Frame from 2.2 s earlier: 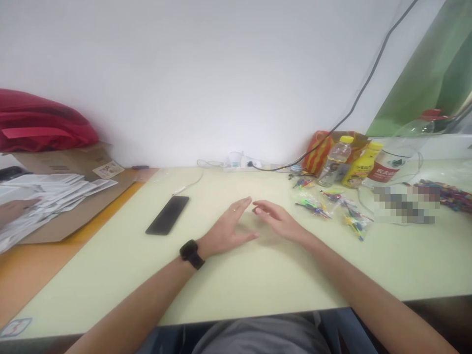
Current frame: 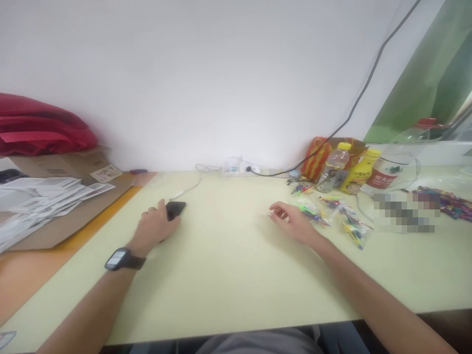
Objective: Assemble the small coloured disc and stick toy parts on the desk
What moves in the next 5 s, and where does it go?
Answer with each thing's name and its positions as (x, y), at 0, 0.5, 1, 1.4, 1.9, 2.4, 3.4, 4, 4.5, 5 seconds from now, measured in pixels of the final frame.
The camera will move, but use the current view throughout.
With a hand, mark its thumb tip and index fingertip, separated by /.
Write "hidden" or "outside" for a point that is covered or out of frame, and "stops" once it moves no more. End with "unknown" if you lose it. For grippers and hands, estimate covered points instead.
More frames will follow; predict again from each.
clear plastic bag: (314, 213) (306, 210) (257, 227) (254, 229) (250, 231) (252, 228) (282, 181) hidden hidden hidden
black toy stick: hidden hidden hidden hidden hidden hidden (221, 222) (219, 226) (213, 214) (220, 201)
black toy disc: hidden hidden hidden hidden hidden hidden (225, 222) (218, 217) (213, 213) (219, 201)
left hand: (179, 216)/(164, 202) (234, 232)/(231, 215) (240, 216)/(246, 215) (236, 214)/(234, 221) (249, 233)/(243, 225) (252, 232)/(245, 219) (238, 225)/(237, 213) (230, 224)/(227, 216) (223, 210)/(217, 215) (219, 201)/(219, 196)
right hand: (271, 215)/(270, 214) (303, 208)/(304, 207) (271, 219)/(270, 208) (267, 221)/(267, 217) (263, 224)/(261, 211) (263, 215)/(265, 223) (280, 180)/(280, 177) (239, 226)/(241, 220) (237, 229)/(235, 229) (216, 201)/(220, 201)

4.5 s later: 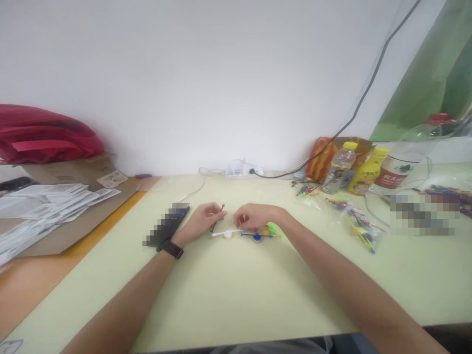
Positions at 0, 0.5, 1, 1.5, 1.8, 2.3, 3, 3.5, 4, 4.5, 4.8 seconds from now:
black toy stick: (218, 217) (224, 204) (226, 191) (248, 223) stops
black toy disc: (218, 216) (223, 204) (216, 203) (211, 209) stops
white toy stick: (227, 233) (227, 233) (227, 233) (227, 233) (227, 233) (221, 238) (219, 210) (225, 206) (248, 205) hidden hidden
white toy disc: (228, 234) (228, 234) (228, 234) (228, 234) (228, 234) (223, 239) (219, 211) (222, 209) (227, 214) (222, 211) (222, 211)
red toy stick: hidden (255, 230) (255, 230) (255, 230) (255, 230) (255, 230) (255, 230) (255, 230) (255, 230) (252, 228) (239, 209)
red toy disc: (256, 230) (256, 230) (256, 230) (256, 230) (256, 230) (256, 230) (256, 230) (256, 230) (256, 230) (255, 229) (240, 210)
left hand: (228, 213)/(222, 218) (224, 204)/(223, 199) (223, 205)/(222, 201) (216, 210)/(215, 209) (218, 210)/(218, 206) (228, 249)/(227, 240) (223, 214)/(218, 198) (226, 212)/(215, 197) (229, 217)/(225, 218) (221, 211)/(217, 202) (222, 213)/(223, 202)
right hand: (242, 232)/(240, 233) (221, 204)/(224, 204) (227, 199)/(226, 196) (244, 202)/(236, 201) (250, 200)/(245, 201) (236, 220)/(235, 217) (219, 214)/(220, 211) (224, 210)/(224, 208) (250, 209)/(246, 206) (255, 232)/(256, 227) (240, 218)/(241, 212)

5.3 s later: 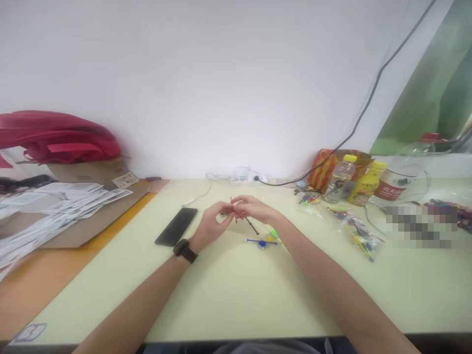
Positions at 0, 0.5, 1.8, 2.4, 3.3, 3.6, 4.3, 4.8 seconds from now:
red toy stick: (234, 210) (233, 217) (246, 221) stops
red toy disc: (233, 209) (231, 213) hidden hidden (223, 220) stops
blue toy stick: (262, 242) (262, 242) (256, 232) (235, 210) (241, 211) (241, 222) stops
blue toy disc: (263, 243) (263, 243) (256, 231) (233, 211) (232, 222) (227, 224) hidden hidden
yellow toy stick: (271, 239) (271, 239) (271, 239) (271, 239) (271, 239) (271, 239) (249, 217) (234, 209)
yellow toy disc: (270, 238) (270, 238) (270, 238) (270, 238) (270, 238) (270, 238) (248, 218) (234, 206)
left hand: (233, 214)/(235, 209) (234, 217)/(233, 216) (228, 213)/(229, 208) (235, 215)/(239, 209) (234, 226)/(231, 227) (230, 227)/(231, 225) (229, 220)/(229, 206) (233, 212)/(235, 205)
right hand: (232, 212)/(232, 207) (233, 215)/(232, 213) (261, 235)/(255, 230) (235, 211)/(236, 210) (240, 220)/(238, 216) (256, 233)/(257, 224) (250, 221)/(246, 218) (233, 207)/(235, 205)

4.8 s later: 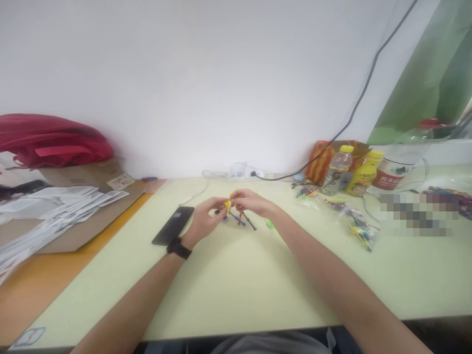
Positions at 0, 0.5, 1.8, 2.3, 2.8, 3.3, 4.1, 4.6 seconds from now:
black toy stick: (249, 221) (249, 221) (249, 221) (249, 221) (249, 221) (249, 221) (249, 230) (238, 226)
yellow toy stick: (228, 206) (231, 213) (242, 217) (242, 217) (242, 217) (242, 217) hidden hidden
yellow toy disc: (228, 204) (229, 211) hidden hidden hidden (216, 224) (218, 223) hidden
green toy stick: (270, 225) hidden (258, 209) (233, 206) (232, 212) (230, 224) stops
green toy disc: (269, 224) hidden (258, 208) (232, 207) (229, 217) (224, 225) stops
left hand: (228, 209)/(230, 202) (229, 217)/(229, 214) (217, 225)/(219, 216) (232, 214)/(232, 206) (232, 221)/(229, 222) (227, 229)/(227, 222) (229, 224)/(232, 209) (235, 236)/(234, 205)
right hand: (229, 204)/(231, 202) (229, 214)/(229, 209) (259, 210)/(259, 210) (233, 208)/(235, 206) (232, 210)/(233, 213) (250, 205)/(251, 202) (237, 220)/(236, 214) (240, 213)/(235, 211)

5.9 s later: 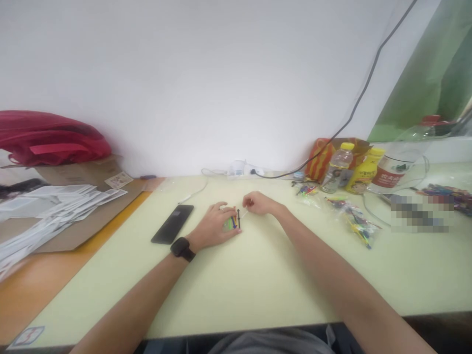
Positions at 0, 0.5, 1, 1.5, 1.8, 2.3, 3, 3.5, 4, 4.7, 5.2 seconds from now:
black toy stick: (239, 219) (236, 221) (232, 221) (228, 222) stops
clear plastic bag: (308, 194) (308, 194) (308, 194) (308, 194) (308, 194) (308, 194) (308, 194) (304, 193) (291, 209) (286, 191) (291, 172)
bunch of coloured disc and stick parts: (307, 189) (307, 189) (307, 189) (307, 189) (307, 189) (307, 189) (307, 189) (305, 191) (300, 213) (267, 216) (267, 216)
left hand: (241, 232)/(241, 219) (228, 215)/(230, 204) (221, 208)/(225, 202) (218, 207)/(221, 205) (220, 207)/(224, 204) (222, 210)/(228, 212) (219, 204)/(224, 204) (228, 205)/(232, 196) (273, 245)/(273, 217) (272, 238)/(258, 205) (264, 233)/(263, 214)
right hand: (252, 209)/(244, 210) (238, 216)/(234, 214) (236, 211)/(232, 208) (230, 215)/(226, 213) (228, 215)/(226, 213) (227, 216)/(224, 215) (229, 212)/(227, 211) (301, 194)/(297, 191) (296, 217)/(293, 214) (286, 184)/(278, 177) (307, 166)/(303, 163)

